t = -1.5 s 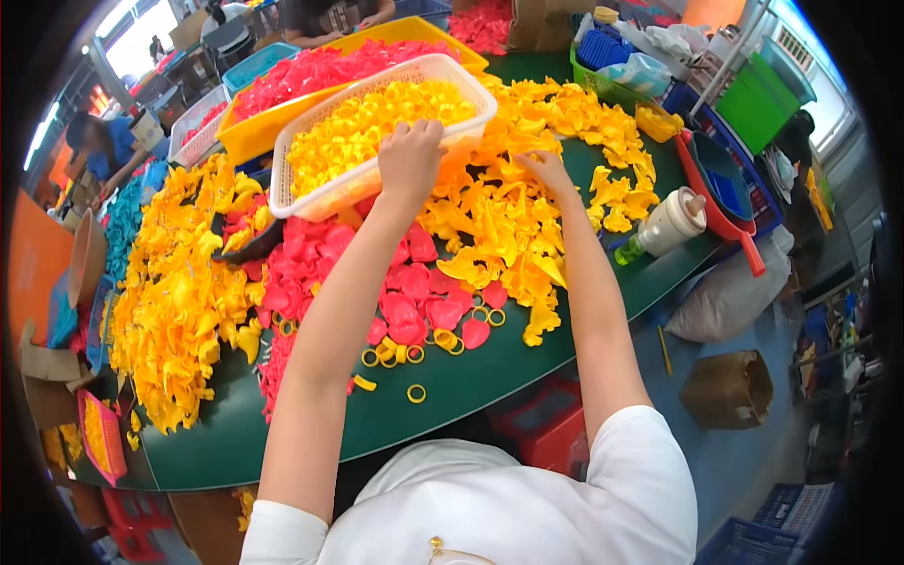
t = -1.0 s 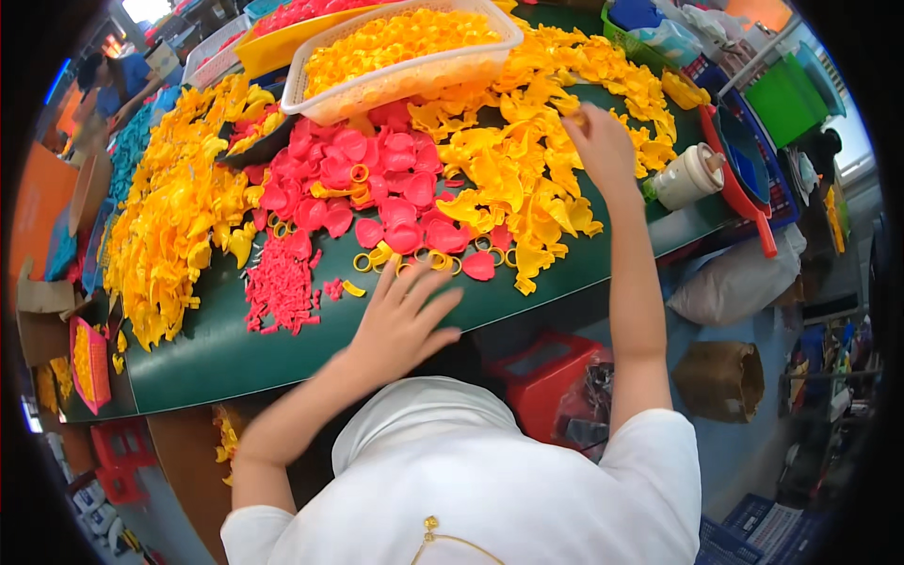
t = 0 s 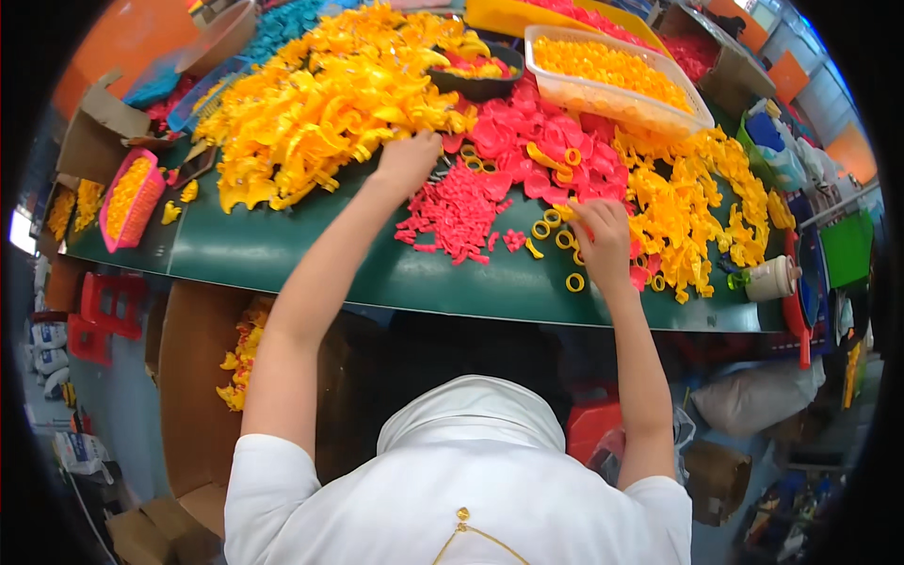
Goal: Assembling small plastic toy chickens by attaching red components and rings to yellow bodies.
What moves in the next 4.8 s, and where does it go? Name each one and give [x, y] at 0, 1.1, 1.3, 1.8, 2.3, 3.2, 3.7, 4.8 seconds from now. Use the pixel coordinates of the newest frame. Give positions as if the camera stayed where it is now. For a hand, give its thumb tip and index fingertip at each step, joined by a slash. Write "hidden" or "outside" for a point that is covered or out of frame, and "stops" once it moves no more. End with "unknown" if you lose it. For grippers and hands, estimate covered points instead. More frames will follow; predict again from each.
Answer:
yellow body half with metal pin: hidden [496, 303] [499, 297] [492, 298] [491, 299] [491, 299] [491, 302] [471, 293]
yellow body half: [568, 212] [548, 217] stops
small red comb strip: hidden [519, 229] [541, 255] [525, 287] [493, 279] [492, 278] [493, 279] [489, 297]
red cupped beak piece: hidden [495, 184] [495, 184] [495, 184] [495, 184] [495, 184] [495, 184] [500, 208]
left hand: [426, 160]/[431, 148] [483, 330]/[492, 313] [488, 325]/[496, 304] [483, 331]/[491, 308] [483, 322]/[488, 309] [482, 322]/[489, 309] [487, 325]/[489, 312] [482, 318]/[473, 308]
right hand: [576, 223]/[573, 204] [529, 232]/[516, 221] [544, 265]/[542, 253] [549, 288]/[544, 270] [507, 284]/[503, 274] [510, 284]/[506, 276] [507, 288]/[503, 279] [512, 209]/[508, 201]

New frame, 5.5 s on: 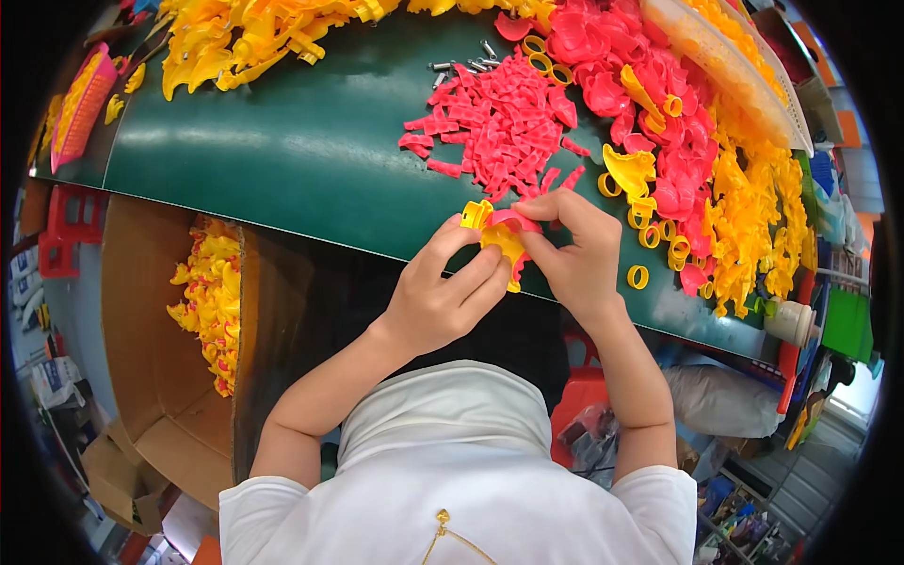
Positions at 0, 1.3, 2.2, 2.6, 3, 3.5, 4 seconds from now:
yellow body half with metal pin: [497, 243] [486, 240] [491, 236] [507, 341] [571, 255] [565, 215] [539, 249]
yellow body half: [630, 172] [630, 172] [630, 172] [630, 172] [628, 154] [592, 273] [610, 260]
small red comb strip: [518, 267] hidden [500, 263] [540, 249] [589, 234] [569, 229] [545, 224]
red cupped beak piece: [513, 220] [500, 221] [505, 225] [520, 316] [558, 234] [551, 222] [548, 290]
left hand: [493, 271]/[501, 263] [473, 277]/[487, 264] [478, 261]/[494, 251] [482, 261]/[534, 289] [537, 243]/[567, 213] [520, 197]/[538, 159] [532, 296]/[535, 186]
right hand: [521, 225]/[522, 208] [514, 226]/[517, 203] [515, 246]/[518, 216] [549, 326]/[545, 293] [633, 175]/[630, 152] [559, 302]/[586, 252] [599, 284]/[618, 231]

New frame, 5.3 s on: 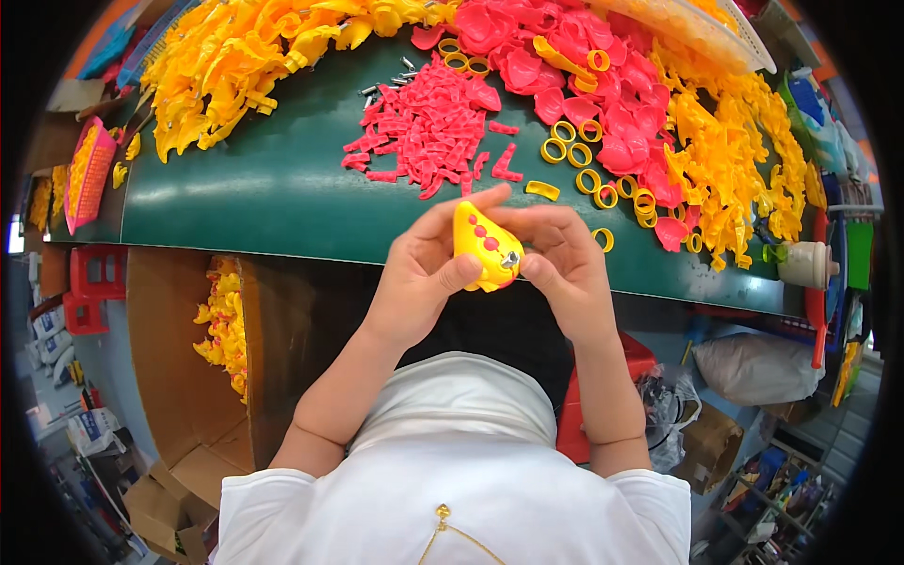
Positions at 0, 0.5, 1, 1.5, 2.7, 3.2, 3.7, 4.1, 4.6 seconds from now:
yellow body half with metal pin: [470, 246] [484, 259] [675, 269] [602, 238] hidden hidden hidden hidden hidden
yellow body half: [497, 242] [496, 236] [680, 249] [615, 221] hidden hidden hidden hidden hidden
small red comb strip: [480, 232] [481, 252] [552, 237] [604, 226] hidden hidden hidden hidden hidden
yellow body half: hidden hidden hidden hidden hidden hidden [383, 49] [499, 222] [528, 232]
small red comb strip: hidden hidden hidden hidden hidden [516, 178] [514, 180] [546, 226] [553, 226]
left hand: [490, 266]/[494, 196] [500, 274]/[479, 234] [581, 283]/[582, 221] [567, 260]/[576, 212] [202, 288]/[194, 280] [354, 50]/[350, 40] [358, 56]/[350, 56] [470, 205]/[465, 185] [490, 239]/[516, 212]
right hand: [523, 258]/[505, 216] [506, 286]/[511, 241] [672, 286]/[699, 260] [592, 260]/[629, 215] [543, 134]/[545, 123] [526, 200]/[524, 183] [527, 194]/[526, 183] [561, 237]/[563, 227] [563, 240]/[565, 229]

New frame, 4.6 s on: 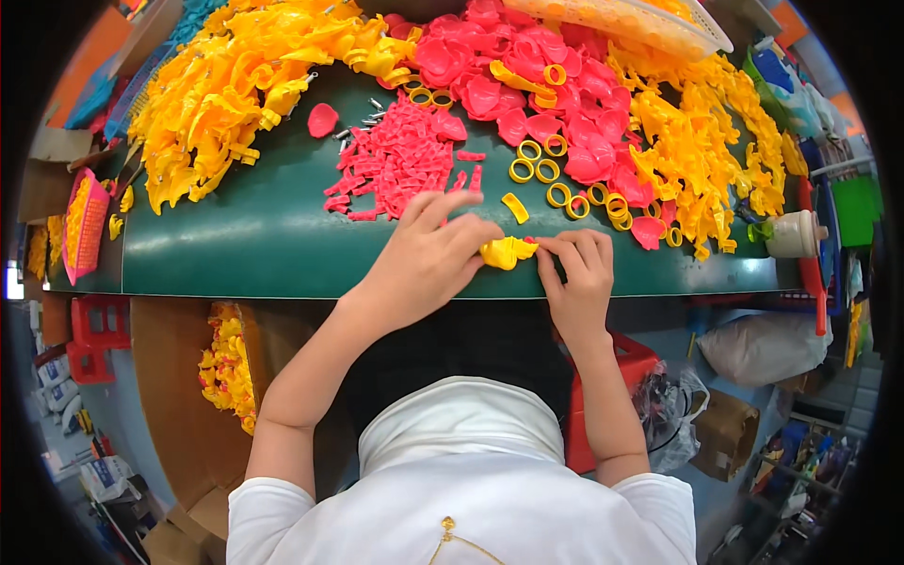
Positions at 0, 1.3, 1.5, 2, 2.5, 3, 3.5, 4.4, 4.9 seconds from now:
yellow body half: [506, 251] [526, 270] [527, 269] [524, 262] [500, 263] [499, 265] [494, 263] [377, 268] [370, 246]
small red comb strip: [531, 242] [547, 268] [544, 269] [536, 260] [520, 270] [517, 285] [513, 286] [399, 272] hidden
red cupped beak piece: hidden [514, 124] [514, 124] [514, 124] [519, 125] [512, 236] [501, 243] [377, 238] [367, 212]
left hand: [470, 262]/[491, 234] [520, 298]/[519, 291] [519, 295]/[520, 288] [513, 291]/[515, 284] [487, 295]/[496, 282] [488, 298]/[497, 276] [483, 298]/[495, 275] [328, 244]/[367, 219] [327, 218]/[352, 205]
right hand: [543, 254]/[543, 243] [554, 281]/[559, 272] [549, 282]/[553, 275] [545, 279]/[548, 264] [520, 126]/[531, 112] [528, 240]/[520, 219] [517, 245]/[517, 234] [387, 190]/[405, 182] [393, 127]/[402, 115]

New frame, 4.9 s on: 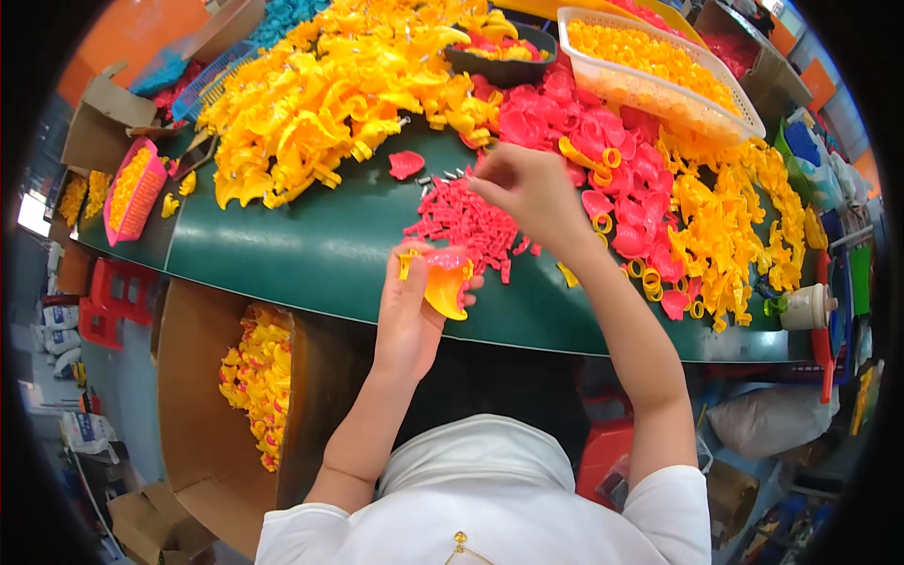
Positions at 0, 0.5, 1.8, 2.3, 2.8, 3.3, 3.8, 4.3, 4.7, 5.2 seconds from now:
yellow body half: [442, 288] [485, 302] [536, 353] [531, 371] [530, 301] [520, 308] [517, 324] [518, 314] [533, 324] [537, 329]
small red comb strip: hidden hidden [548, 361] [539, 340] [529, 318] [518, 296] [528, 311] [521, 304] [533, 316] [537, 317]
red cupped beak piece: [446, 258] [500, 277] [549, 329] [517, 355] [514, 299] [523, 338] [528, 352] [541, 339] hidden hidden
small metal pin: [468, 175] [521, 288] [561, 343] [541, 329] [511, 265] [500, 317] [517, 335] [528, 324] [561, 322] [568, 324]
yellow body half: hidden hidden hidden hidden [682, 230] [557, 313] [545, 323] [538, 310] [543, 305] [546, 310]
left hand: [410, 257]/[430, 250] [473, 271]/[481, 257] [522, 322]/[529, 313] [505, 325]/[554, 352] [493, 286]/[531, 265] [517, 342]/[514, 266] [525, 364]/[527, 277] [525, 338]/[510, 279] [533, 329]/[530, 298] [540, 329]/[532, 309]
right hand: [474, 187]/[482, 177] [525, 297]/[528, 284] [568, 343]/[568, 337] [640, 268]/[639, 260] [682, 240]/[697, 209] [542, 343]/[554, 285] [530, 351]/[543, 303] [524, 352]/[532, 301] [550, 335]/[552, 304] [551, 342]/[558, 313]

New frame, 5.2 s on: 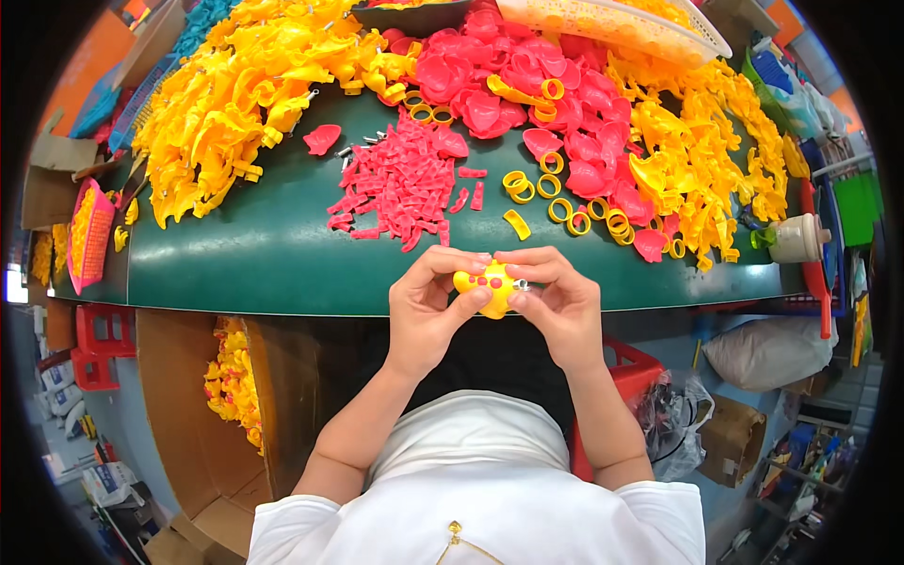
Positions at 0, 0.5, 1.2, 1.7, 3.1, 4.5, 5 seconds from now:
yellow body half: [486, 295] [616, 256] [535, 273] [513, 278] hidden hidden hidden
small red comb strip: [483, 281] [513, 271] [547, 259] [508, 267] hidden hidden hidden
small metal pin: [521, 284] [650, 253] [577, 261] [542, 268] hidden hidden hidden
yellow body half: [493, 271] [617, 237] [534, 252] [515, 257] hidden hidden hidden
yellow ring: [559, 210] [561, 210] [510, 273] hidden hidden hidden hidden
red cupped beak piece: [322, 138] [322, 138] [322, 138] [322, 138] [350, 117] [514, 236] [469, 263]
left hand: [488, 294]/[476, 272] [543, 242]/[551, 210] [509, 295]/[505, 262] [502, 308]/[503, 257] [289, 113]/[287, 104] [469, 308]/[473, 298] [472, 307]/[479, 294]
right hand: [505, 307]/[508, 273] [614, 270]/[633, 237] [529, 296]/[549, 246] [511, 298]/[524, 246] [369, 115]/[376, 104] [524, 235]/[525, 223] [493, 265]/[491, 255]

